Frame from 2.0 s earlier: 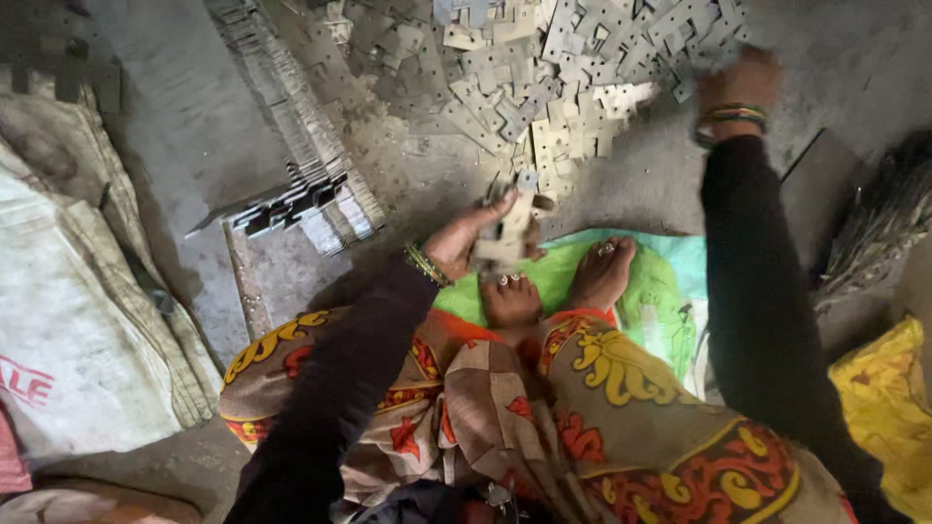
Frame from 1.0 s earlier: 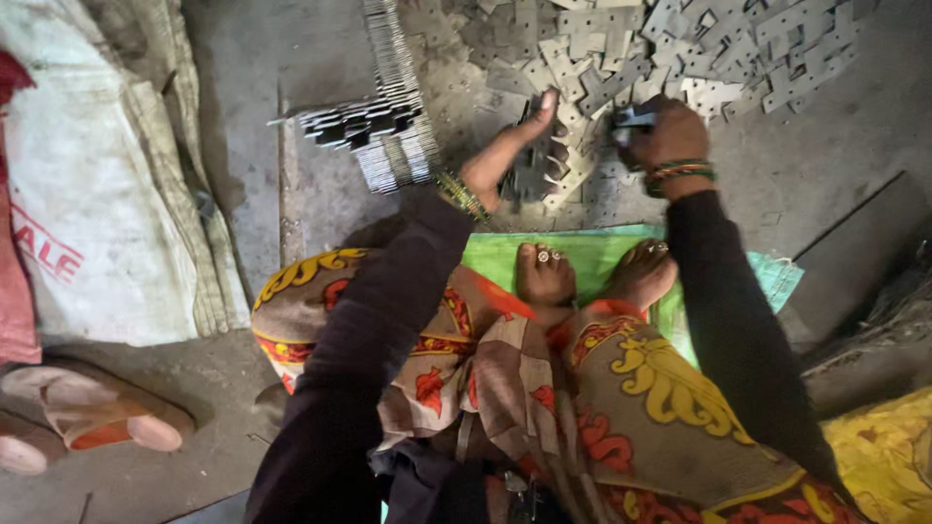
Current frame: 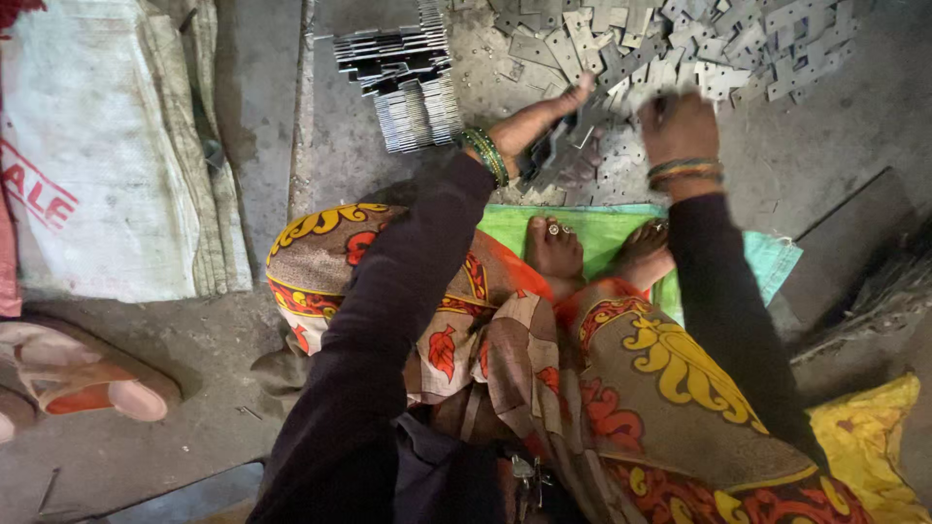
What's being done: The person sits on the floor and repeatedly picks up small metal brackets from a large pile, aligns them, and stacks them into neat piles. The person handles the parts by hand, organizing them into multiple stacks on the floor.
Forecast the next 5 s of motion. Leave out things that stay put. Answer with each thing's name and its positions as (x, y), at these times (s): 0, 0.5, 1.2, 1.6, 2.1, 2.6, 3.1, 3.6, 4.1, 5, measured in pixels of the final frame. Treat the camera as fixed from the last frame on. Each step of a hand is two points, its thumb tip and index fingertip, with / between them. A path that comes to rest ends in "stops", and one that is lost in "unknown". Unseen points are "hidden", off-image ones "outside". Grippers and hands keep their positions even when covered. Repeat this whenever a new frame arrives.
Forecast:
bunch of metal brackets: (556, 135) (551, 126) (562, 138) (562, 130) (570, 119) (576, 121) (565, 117) (553, 102) (543, 95) (546, 103)
left hand: (581, 91)/(586, 84) (568, 69)/(572, 80) (584, 89)/(581, 100) (598, 115)/(590, 120) (579, 86)/(598, 88) (587, 85)/(611, 105) (574, 69)/(603, 87) (537, 68)/(572, 68) (550, 54)/(570, 65) (561, 65)/(578, 71)
right hand: (646, 111)/(660, 112) (678, 90)/(694, 77) (687, 97)/(700, 84) (714, 89)/(730, 74) (648, 119)/(673, 91) (737, 20)/(758, 3) (623, 160)/(646, 137) (599, 151)/(613, 136) (612, 163)/(616, 154) (634, 195)/(657, 159)

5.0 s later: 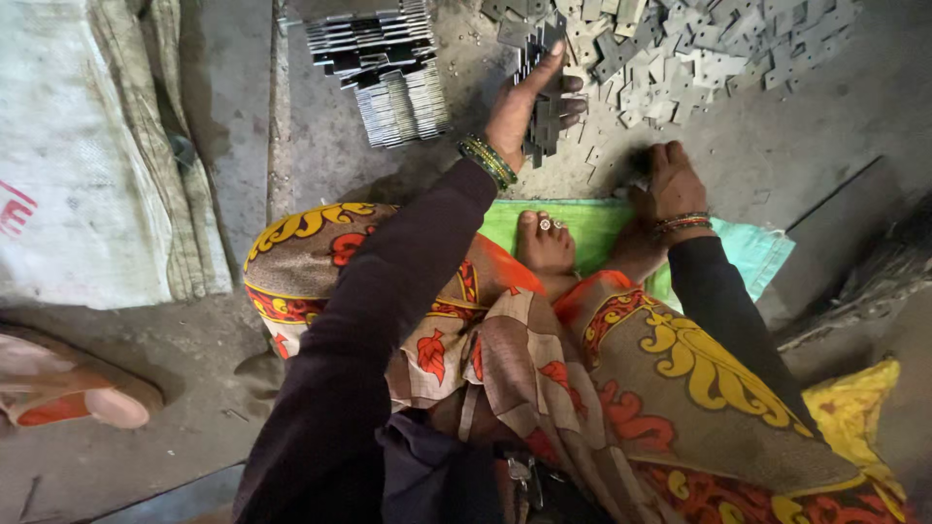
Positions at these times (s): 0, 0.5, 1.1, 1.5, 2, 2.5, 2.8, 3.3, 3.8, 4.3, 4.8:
bunch of metal brackets: (540, 95) (544, 107) (571, 85) (580, 86) (564, 72) (560, 71) (553, 68) (553, 79) (545, 80) (547, 81) (555, 100)
left hand: (556, 55)/(572, 61) (562, 63)/(570, 76) (588, 58)/(606, 74) (577, 38)/(602, 52) (572, 28)/(606, 43) (561, 17)/(596, 34) (559, 18)/(588, 24) (568, 25)/(589, 45) (561, 28)/(562, 38) (565, 30)/(578, 44) (559, 46)/(587, 61)
right hand: (629, 188)/(653, 151) (628, 194)/(658, 148) (702, 99)/(720, 74) outside (707, 49)/(706, 20) (665, 100)/(689, 80) (635, 129)/(677, 93) (625, 116)/(662, 84) (636, 123)/(670, 99) (640, 126)/(669, 115) (650, 108)/(672, 73)

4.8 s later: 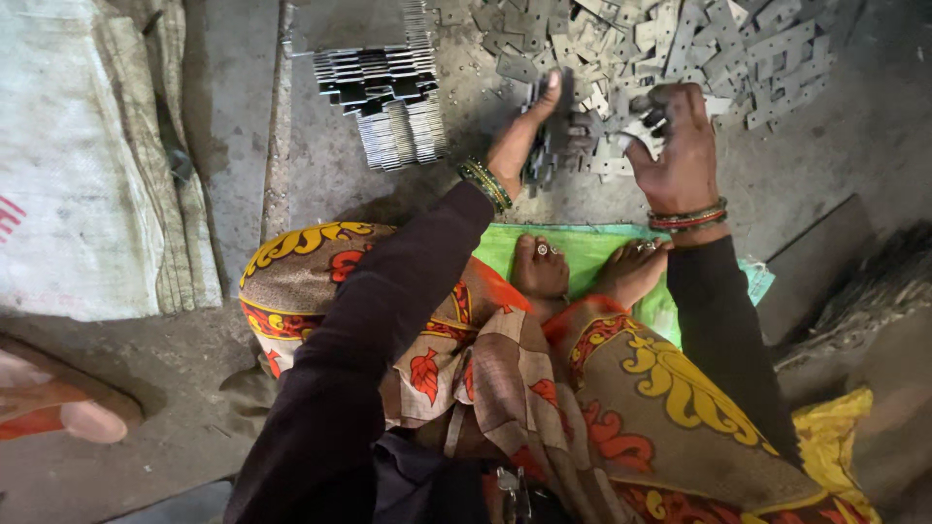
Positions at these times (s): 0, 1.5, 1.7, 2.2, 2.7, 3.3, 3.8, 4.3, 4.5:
bunch of metal brackets: (545, 131) (549, 112) (550, 104) (543, 88) (546, 83) (557, 81) (548, 91) (540, 86) (541, 86)
left hand: (549, 83)/(575, 95) (559, 97)/(569, 97) (556, 88)/(576, 91) (549, 64)/(575, 72) (533, 49)/(573, 53) (534, 54)/(578, 60) (540, 53)/(581, 65) (551, 71)/(555, 65) (527, 71)/(548, 64)
right hand: (633, 141)/(653, 110) (752, 71)/(751, 56) (761, 79)/(762, 65) (670, 80)/(744, 38) (668, 75)/(711, 26) (674, 48)/(700, 20) (670, 61)/(696, 36) (732, 37)/(735, 16) (667, 94)/(674, 42)

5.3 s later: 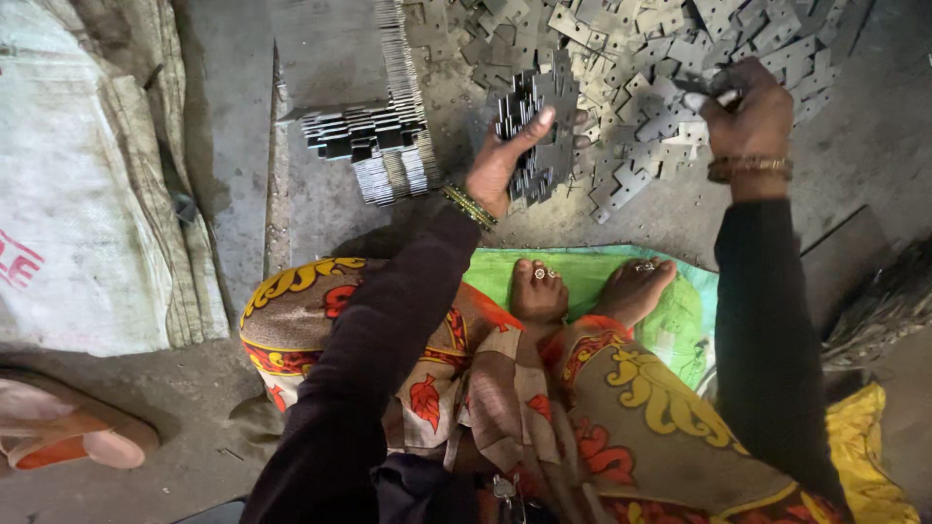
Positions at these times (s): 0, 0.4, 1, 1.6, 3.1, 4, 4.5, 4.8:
bunch of metal brackets: (537, 128) (529, 116) (525, 106) (515, 112) (522, 111) (526, 118) (525, 119) (529, 128)
left hand: (545, 119)/(532, 108) (518, 102)/(547, 95) (482, 86)/(523, 78) (482, 88)/(531, 77) (496, 102)/(534, 105) (490, 107)/(535, 106) (477, 94)/(532, 86) (487, 99)/(547, 97)
right hand: (702, 102)/(720, 79) (657, 127)/(684, 95) (584, 151)/(613, 134) (602, 195)/(649, 156) (643, 185)/(648, 154) (654, 146)/(694, 101) (666, 157)/(714, 136) (688, 137)/(722, 116)

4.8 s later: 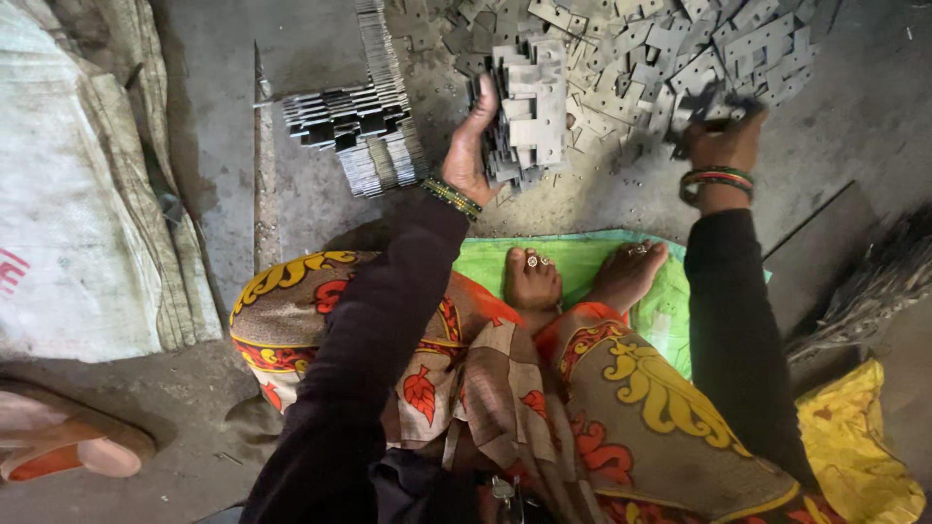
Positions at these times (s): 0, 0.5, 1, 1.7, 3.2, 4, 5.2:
bunch of metal brackets: (524, 111) (537, 120) (536, 120) (526, 91) (515, 90) (536, 105) (540, 176)
left hand: (480, 81)/(542, 78) (498, 93)/(547, 93) (497, 91)/(540, 86) (471, 64)/(524, 53) (439, 63)/(495, 36) (506, 82)/(540, 69) (514, 208)/(521, 126)
right hand: (686, 118)/(721, 96) (650, 128)/(689, 100) (659, 123)/(692, 107) (653, 178)/(665, 138) (520, 185)/(536, 174) (564, 144)/(590, 101) (536, 220)/(582, 149)

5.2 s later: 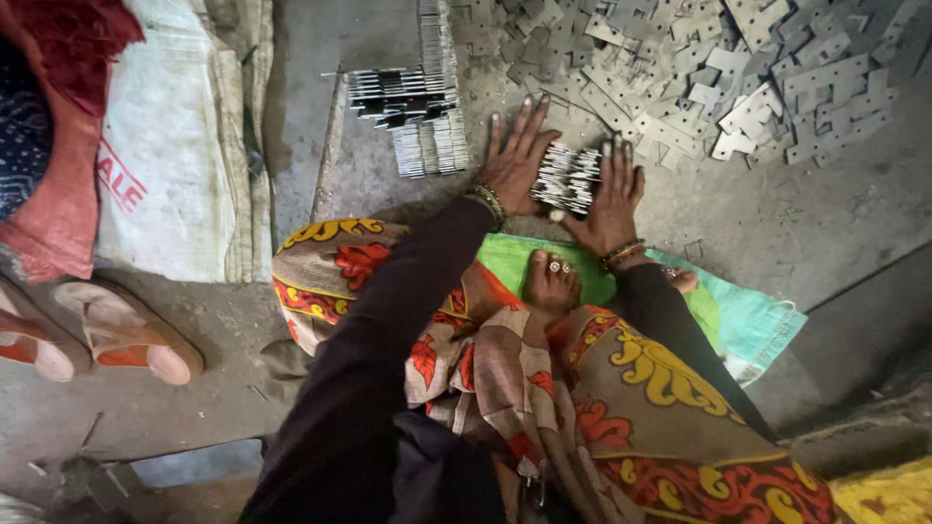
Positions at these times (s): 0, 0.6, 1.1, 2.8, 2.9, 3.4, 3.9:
bunch of metal brackets: (566, 179) (572, 161) (580, 174) outside outside hidden hidden
left hand: (538, 207)/(555, 129) (557, 200)/(555, 120) (548, 178)/(571, 120) (314, 13)/outside (302, 9)/outside (304, 16)/outside outside
right hand: (557, 223)/(610, 159) (559, 218)/(613, 152) (568, 209)/(619, 151) outside outside unknown

